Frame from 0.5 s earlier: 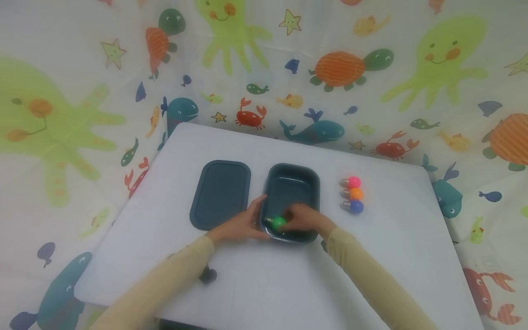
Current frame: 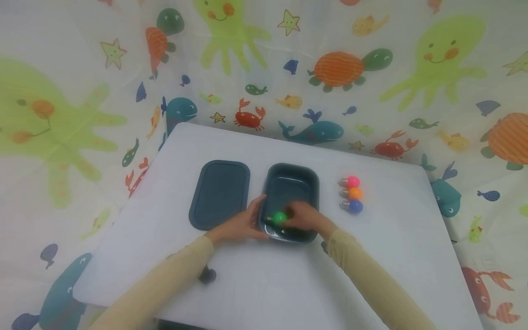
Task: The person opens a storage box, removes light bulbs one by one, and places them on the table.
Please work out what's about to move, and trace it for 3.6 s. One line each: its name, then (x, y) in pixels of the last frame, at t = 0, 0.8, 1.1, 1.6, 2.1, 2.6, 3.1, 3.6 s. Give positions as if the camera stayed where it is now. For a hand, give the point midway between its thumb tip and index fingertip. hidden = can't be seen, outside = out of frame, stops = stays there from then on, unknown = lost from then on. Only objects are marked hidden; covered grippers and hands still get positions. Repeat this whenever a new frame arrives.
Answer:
green light bulb: (279, 218) (284, 200) (291, 196) (307, 195) (323, 198) (336, 204) (349, 210) (355, 216)
right hand: (277, 220) (283, 201) (290, 197) (307, 195) (323, 200) (336, 204) (350, 211) (356, 217)

